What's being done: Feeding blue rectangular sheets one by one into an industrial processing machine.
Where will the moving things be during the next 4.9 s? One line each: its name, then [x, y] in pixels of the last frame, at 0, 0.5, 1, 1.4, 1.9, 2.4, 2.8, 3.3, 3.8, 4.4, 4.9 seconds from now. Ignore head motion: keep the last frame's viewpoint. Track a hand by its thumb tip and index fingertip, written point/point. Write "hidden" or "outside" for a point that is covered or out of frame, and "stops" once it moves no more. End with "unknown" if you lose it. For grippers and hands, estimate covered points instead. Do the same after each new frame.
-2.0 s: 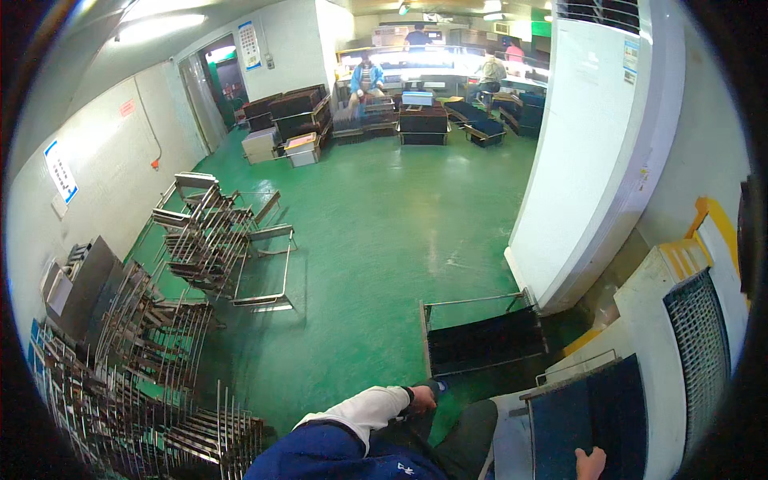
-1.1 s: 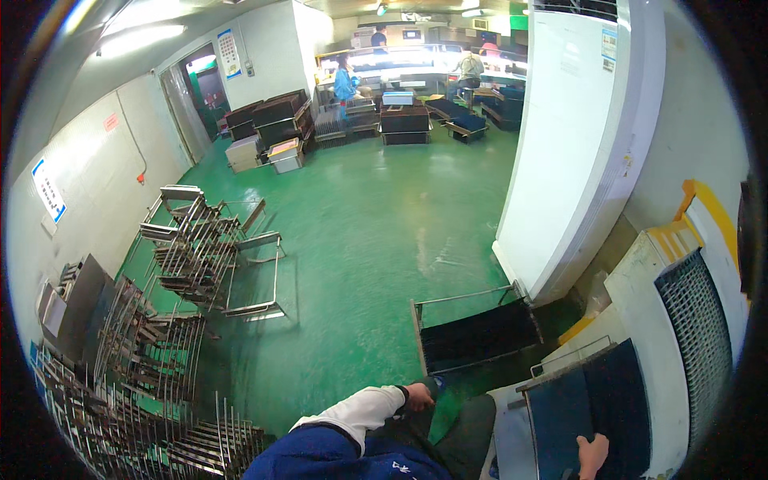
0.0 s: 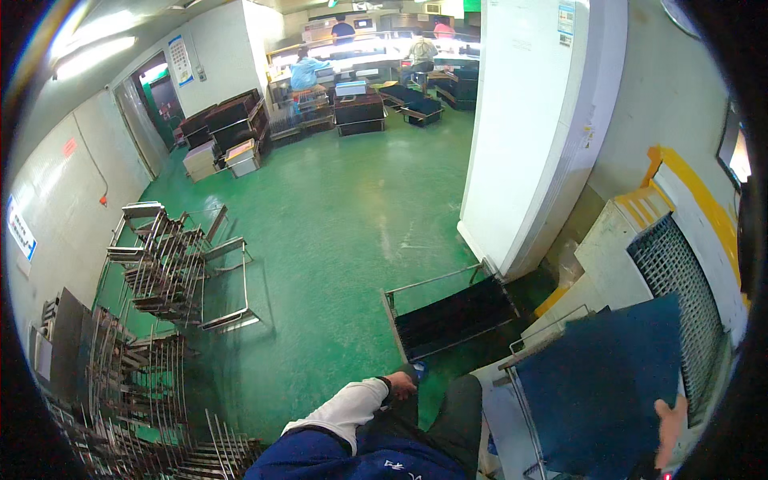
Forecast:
blue rectangular sheet: [600, 386] [678, 337] [692, 307] [698, 293] stops
left hand: [417, 388]/[412, 393] [399, 382]/[395, 386] [398, 387]/[392, 388] [400, 387]/[392, 391] [404, 384]/[398, 386] [407, 384]/[402, 387] [410, 384]/[402, 386] [415, 390]/[408, 392] [417, 389]/[411, 392] stops
right hand: [660, 408]/[673, 391] [679, 399]/[678, 401] [695, 337]/[690, 338] [685, 332]/[682, 333] [648, 377]/[641, 377] [578, 436]/[588, 425] [584, 427]/[596, 415] [584, 420]/[593, 416] [577, 418]/[591, 411] [583, 415]/[598, 407] [582, 413]/[595, 409]

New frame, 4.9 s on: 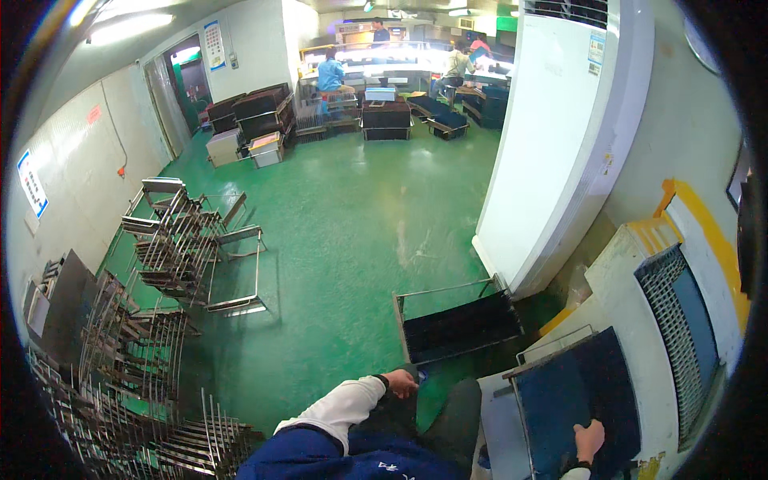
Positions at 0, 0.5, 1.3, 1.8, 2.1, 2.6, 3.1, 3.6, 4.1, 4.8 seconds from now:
left hand: [420, 386]/[412, 391] [417, 391]/[411, 394] [418, 390]/[413, 395] [418, 391]/[412, 395] [418, 390]/[412, 395] [417, 391]/[411, 394] [418, 391]/[412, 394] [418, 391]/[412, 394] [417, 392]/[411, 396] [405, 382]/[398, 383]
right hand: [577, 430]/[590, 426] [575, 434]/[591, 429] [577, 433]/[589, 431] [575, 433]/[589, 430] [576, 433]/[590, 430] [574, 433]/[587, 429] [576, 434]/[591, 428] [577, 434]/[590, 429] [576, 435]/[588, 434] [569, 427]/[574, 428]

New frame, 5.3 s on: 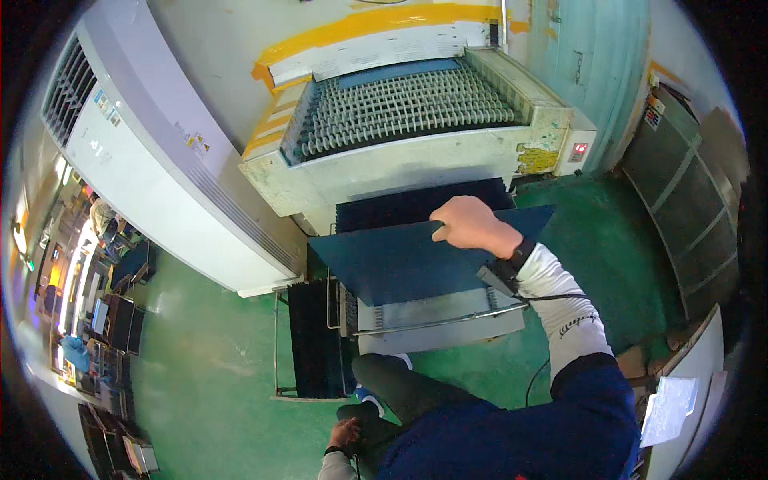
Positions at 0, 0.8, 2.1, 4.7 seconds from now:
blue rectangular sheet: [420, 257] [414, 100] [399, 83] [399, 83]
left hand: [354, 418]/[356, 422] [356, 416]/[359, 419] [321, 377]/[331, 378] unknown
right hand: [438, 239]/[438, 225] [458, 114]/[460, 118] [433, 200]/[435, 208] [449, 274]/[440, 251]

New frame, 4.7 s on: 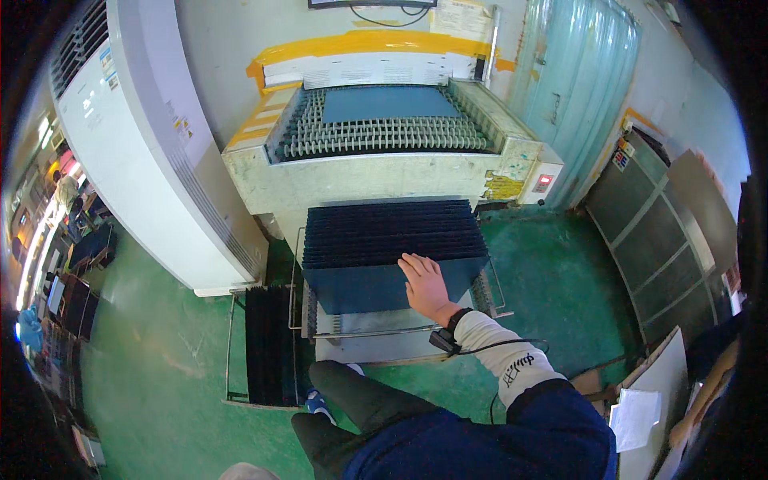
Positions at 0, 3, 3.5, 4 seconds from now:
blue rectangular sheet: [386, 288] [399, 153] [396, 150] [397, 139]
right hand: [410, 284]/[402, 261] [466, 176]/[464, 171] [426, 169]/[424, 173] [415, 158]/[416, 167]

